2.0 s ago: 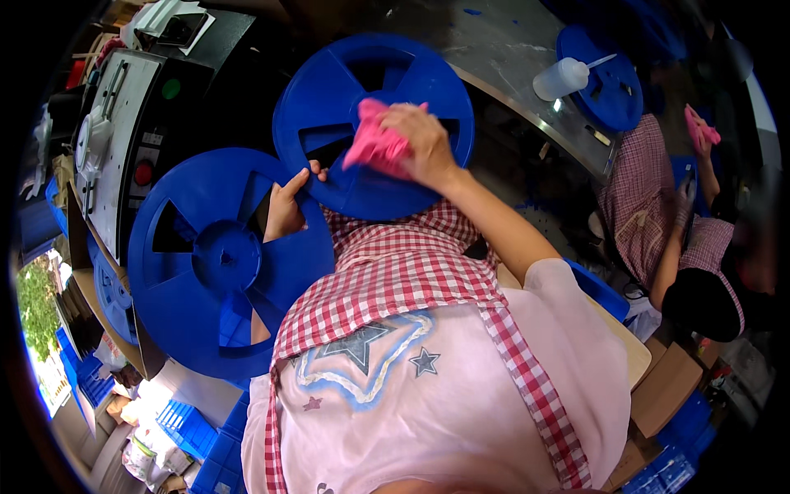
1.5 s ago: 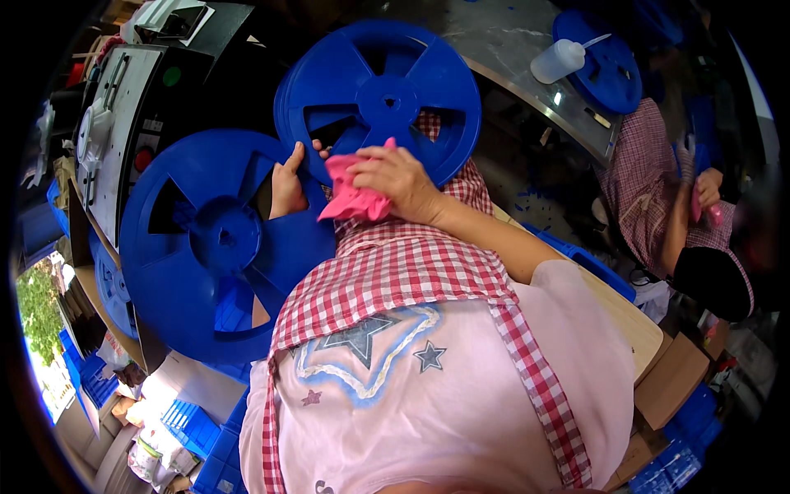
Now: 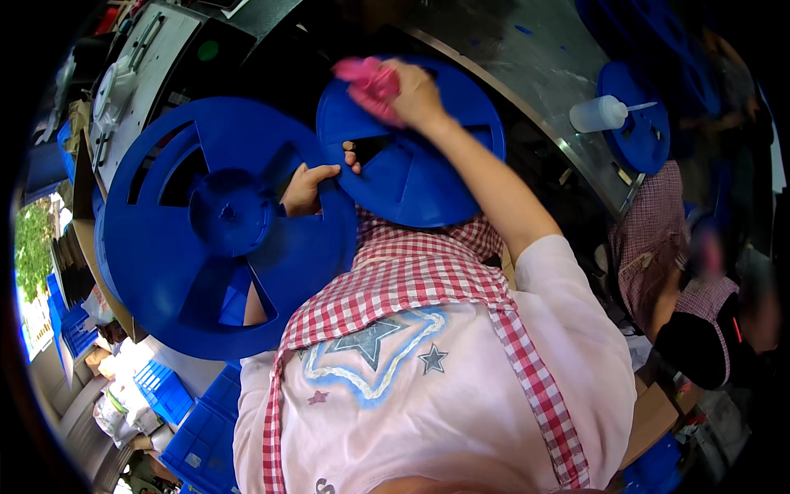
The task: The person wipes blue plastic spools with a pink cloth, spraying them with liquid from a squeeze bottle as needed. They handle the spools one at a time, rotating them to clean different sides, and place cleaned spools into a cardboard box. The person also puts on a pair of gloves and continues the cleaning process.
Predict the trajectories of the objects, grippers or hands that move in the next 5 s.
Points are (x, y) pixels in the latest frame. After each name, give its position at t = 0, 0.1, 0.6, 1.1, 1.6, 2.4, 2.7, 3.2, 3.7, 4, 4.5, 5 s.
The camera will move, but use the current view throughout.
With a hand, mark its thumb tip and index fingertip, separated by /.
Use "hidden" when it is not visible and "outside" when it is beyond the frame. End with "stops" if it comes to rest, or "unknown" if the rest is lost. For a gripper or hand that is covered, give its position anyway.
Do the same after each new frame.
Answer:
pink cloth: (370, 88) (365, 151) (415, 155) (460, 161) (492, 52) (440, 61) (495, 75) (261, 134) (384, 72) (376, 154) (475, 123) (362, 219)
stack of blue plastic spool discs: (411, 142) (407, 139) (409, 135) (412, 127) (406, 119) (408, 137) (405, 133) (262, 203) (245, 238) (238, 234) (243, 227) (245, 209)
left hand: (338, 169)/(349, 149) (333, 178)/(341, 160) (335, 174)/(344, 149) (338, 167)/(347, 142) (344, 152)/(352, 139) (340, 174)/(349, 159) (340, 171)/(346, 159) (325, 138)/(329, 146) (345, 175)/(342, 193) (340, 169)/(336, 175) (340, 152)/(342, 158) (337, 145)/(349, 146)
right hand: (385, 91)/(384, 68) (377, 156)/(365, 133) (436, 161)/(424, 142) (468, 171)/(475, 155) (512, 47)/(496, 29) (442, 61)/(451, 44) (498, 66)/(493, 66) (267, 128)/(245, 79) (396, 70)/(397, 54) (397, 157)/(381, 134) (481, 126)/(492, 110) (377, 228)/(365, 206)

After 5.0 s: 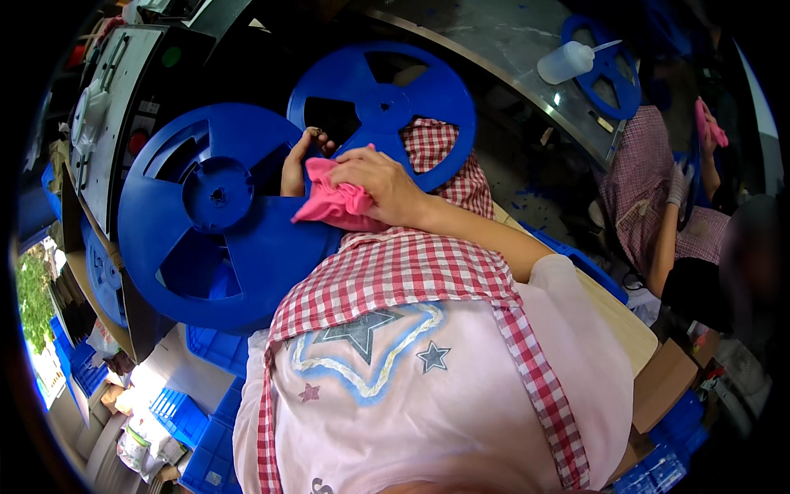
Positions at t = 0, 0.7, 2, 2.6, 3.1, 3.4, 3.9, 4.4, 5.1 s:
pink cloth: (337, 196) (516, 26) (333, 22) (378, 21) (395, 8) outside outside stops
stack of blue plastic spool discs: (222, 207) (212, 215) (139, 398) (88, 274) (96, 265) stops
stack of blue plastic spool discs: (617, 12) (617, 12) (617, 12) (617, 12) (617, 12) (617, 12) (617, 12) outside outside
left hand: (304, 130)/(317, 129) (312, 141)/(317, 136) (138, 290)/(135, 284) (118, 305)/(120, 306) (95, 300)/(88, 303) (111, 283)/(110, 271) (293, 155)/(298, 146) (326, 135)/(330, 130) (323, 138)/(326, 133)
right hand: (354, 203)/(336, 181) (537, 13)/outside outside outside outside outside outside outside outside

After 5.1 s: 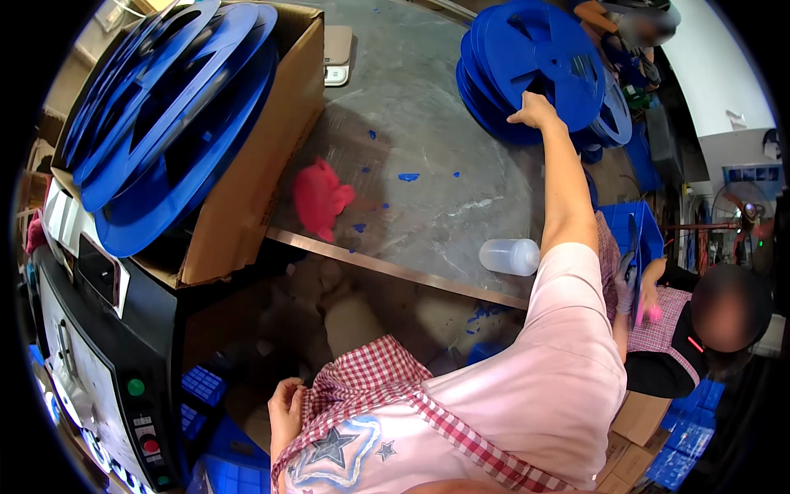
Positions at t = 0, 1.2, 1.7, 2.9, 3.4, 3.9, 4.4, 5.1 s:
pink cloth: (320, 198) (320, 198) (320, 198) (265, 449) (298, 440) (380, 311) (388, 353) (429, 306)
stack of blue plastic spool discs: (537, 62) (410, 287) (336, 378) (335, 389) (336, 391) (323, 377) (319, 364) (322, 354)
left hand: (300, 390)/(300, 383) (408, 433)/(412, 402) (296, 428)/(306, 413) (293, 436)/(294, 436) (286, 436)/(293, 436) (260, 423)/(273, 424) (255, 414)/(271, 419) (260, 407)/(275, 407)
right hand: (513, 122)/(526, 103) (445, 364)/(461, 329) (328, 466)/(307, 429) (282, 447)/(247, 438) (310, 434)/(292, 438) (387, 296)/(391, 283) (395, 338)/(401, 327) (423, 296)/(432, 285)

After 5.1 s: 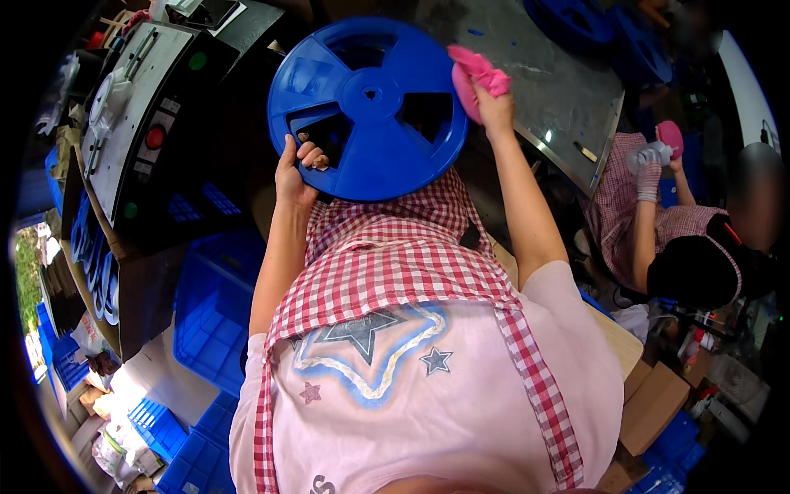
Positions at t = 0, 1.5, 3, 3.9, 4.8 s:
pink cloth: (475, 82) (364, 155) (303, 101) (362, 152) (493, 114)
stack of blue plastic spool discs: (369, 105) (382, 130) (382, 116) (388, 120) (390, 121)
left hand: (286, 134)/(301, 137) (298, 148)/(303, 156) (309, 148)/(322, 132) (315, 164)/(320, 149) (322, 154)/(325, 145)
right hand: (472, 79)/(480, 78) (390, 157)/(377, 139) (317, 98)/(318, 70) (410, 117)/(413, 98) (487, 113)/(499, 109)

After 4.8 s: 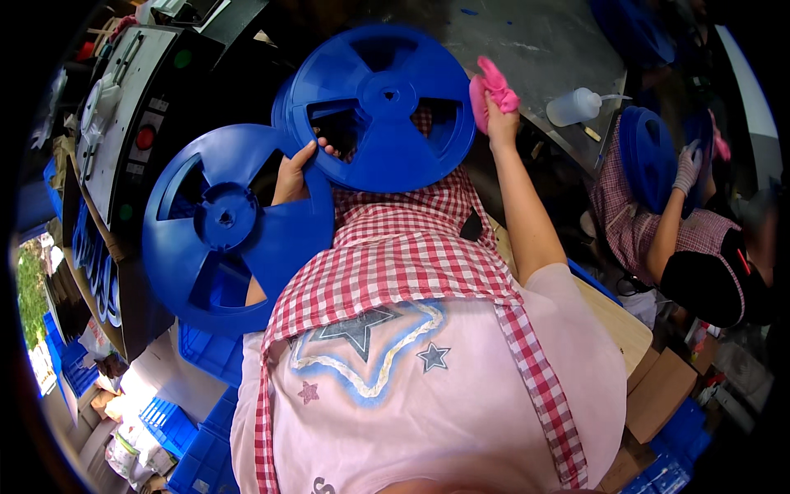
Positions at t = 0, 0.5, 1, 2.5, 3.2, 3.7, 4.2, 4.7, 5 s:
pink cloth: (491, 94) (327, 39) (369, 36) (426, 7) (374, 51) (428, 72) (440, 132) (468, 23) (323, 79)
stack of blue plastic spool discs: (383, 105) (373, 116) (368, 118) (357, 111) (365, 128) (369, 127) (365, 123) (244, 223) (240, 222)
left hand: (314, 141)/(317, 133) (303, 133)/(307, 134) (312, 142)/(312, 149) (300, 156)/(305, 153) (312, 165)/(314, 164) (306, 159)/(306, 157) (305, 154)/(306, 156) (319, 172)/(319, 164) (314, 181)/(316, 168)
right hand: (484, 93)/(497, 89) (324, 45)/(313, 22) (369, 39)/(377, 22) outside (376, 50)/(384, 35) (428, 78)/(435, 63) (450, 137)/(450, 118) outside (340, 48)/(295, 41)

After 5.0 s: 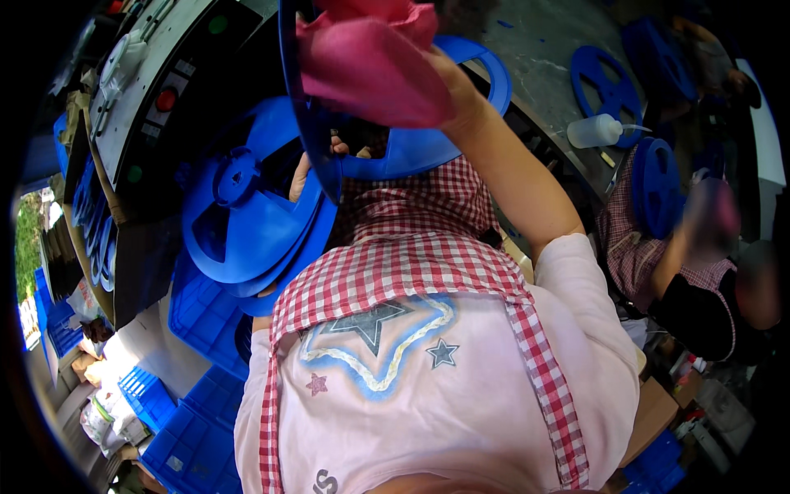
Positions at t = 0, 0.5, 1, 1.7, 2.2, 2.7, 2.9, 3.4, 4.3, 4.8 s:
pink cloth: (370, 64) (315, 196) (402, 87) (384, 76) (340, 87) (409, 122) (473, 95) (402, 179) outside (265, 325)
stack of blue plastic spool discs: (253, 198) (253, 168) (254, 180) (226, 178) (226, 204) (227, 201) (231, 194) (232, 174) (233, 217) (207, 260)
left hand: (335, 166)/(338, 154) (342, 157)/(348, 145) (360, 175)/(369, 151) (345, 168)/(353, 140) (339, 191)/(341, 161) (335, 190)/(338, 162) (339, 184)/(338, 153) (337, 159)/(339, 145) (325, 169)/(327, 138) (283, 226)/(285, 198)
right hand: (395, 37)/(347, 21) (338, 210)/(298, 187) (394, 85)/(390, 84) (380, 78)/(392, 50) (352, 95)/(350, 71) (421, 130)/(420, 106) (475, 100)/(485, 87) (410, 186)/(409, 164) outside (278, 324)/(248, 318)

